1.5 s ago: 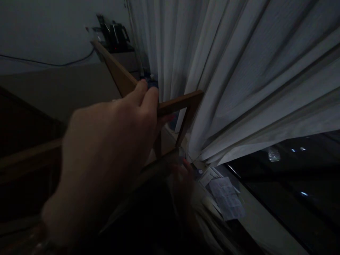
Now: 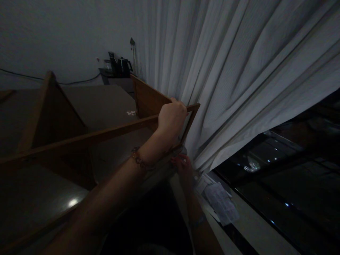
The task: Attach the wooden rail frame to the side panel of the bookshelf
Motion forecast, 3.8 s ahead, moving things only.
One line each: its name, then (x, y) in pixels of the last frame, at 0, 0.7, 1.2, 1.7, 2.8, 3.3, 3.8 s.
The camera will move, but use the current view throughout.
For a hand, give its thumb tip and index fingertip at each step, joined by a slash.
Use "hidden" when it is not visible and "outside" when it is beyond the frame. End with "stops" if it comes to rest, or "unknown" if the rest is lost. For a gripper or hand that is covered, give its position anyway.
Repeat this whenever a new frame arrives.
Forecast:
right hand: (178, 158)/(179, 156) (180, 157)/(174, 160) (180, 157)/(185, 152) (179, 156)/(178, 153) stops

